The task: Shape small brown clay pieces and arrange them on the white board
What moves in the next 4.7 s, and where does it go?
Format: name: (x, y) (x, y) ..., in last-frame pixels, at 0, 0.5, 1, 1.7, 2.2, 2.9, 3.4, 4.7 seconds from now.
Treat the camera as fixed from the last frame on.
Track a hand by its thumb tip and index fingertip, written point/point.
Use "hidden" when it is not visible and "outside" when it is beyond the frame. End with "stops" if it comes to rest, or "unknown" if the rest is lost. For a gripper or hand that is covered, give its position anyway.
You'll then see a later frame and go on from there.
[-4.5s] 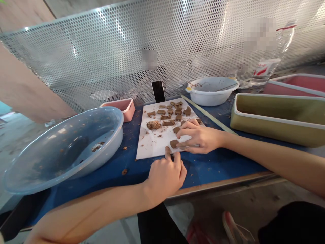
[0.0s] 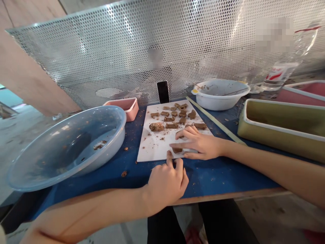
right hand: (185, 156)/(174, 148) (183, 154)/(175, 150) (177, 153)/(173, 145) (178, 153)/(177, 145) (179, 152)/(180, 146) (179, 152)/(181, 147) (178, 153)/(177, 147) (179, 152)/(179, 144)

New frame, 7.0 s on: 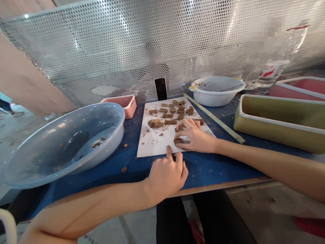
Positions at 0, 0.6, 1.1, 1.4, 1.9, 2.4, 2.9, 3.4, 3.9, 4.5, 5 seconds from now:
right hand: (176, 144)/(176, 142) (178, 145)/(177, 139) (179, 148)/(182, 140) (180, 147)/(180, 142) (181, 146)/(183, 142) (178, 146)/(179, 143) (178, 148)/(176, 141) (179, 146)/(181, 142) (180, 132)/(184, 140) (180, 138)/(183, 139) (187, 150)/(182, 149)

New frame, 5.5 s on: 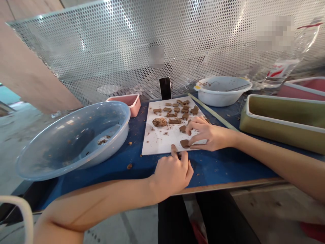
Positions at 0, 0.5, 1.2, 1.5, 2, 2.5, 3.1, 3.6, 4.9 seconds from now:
small squarish brown clay piece: (185, 144) (185, 143) (185, 143) (185, 144) (185, 143) (180, 141) stops
left hand: (187, 163)/(181, 154) (187, 163)/(182, 154) (187, 163)/(181, 154) (187, 163)/(181, 155) (187, 163)/(182, 154) (186, 163)/(181, 157) (181, 144)/(179, 139) (179, 145)/(177, 142) (181, 148)/(178, 141)
right hand: (190, 148)/(189, 147) (189, 146)/(188, 146) (188, 146)/(189, 145) (188, 145)/(191, 143) (191, 139)/(187, 138) (182, 145)/(183, 139) (188, 146)/(178, 142) (185, 148)/(175, 145) (187, 144)/(180, 142)

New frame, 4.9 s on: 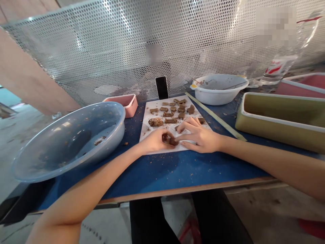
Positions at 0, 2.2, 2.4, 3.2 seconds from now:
large crumbly brown clay lump: (155, 122) (155, 121) (163, 124) (170, 127)
left hand: (176, 148)/(173, 141) (155, 110)/(159, 118) (165, 115)/(162, 126) (182, 123)/(170, 133)
right hand: (181, 145)/(175, 142) (180, 136)/(175, 133) (178, 135)/(181, 132) (174, 137)/(180, 139)

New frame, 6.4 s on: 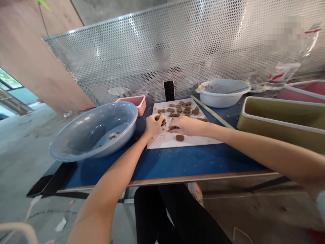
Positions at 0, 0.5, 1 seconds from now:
right hand: (172, 131)/(172, 135) (170, 127)/(169, 130) (169, 125)/(173, 127)

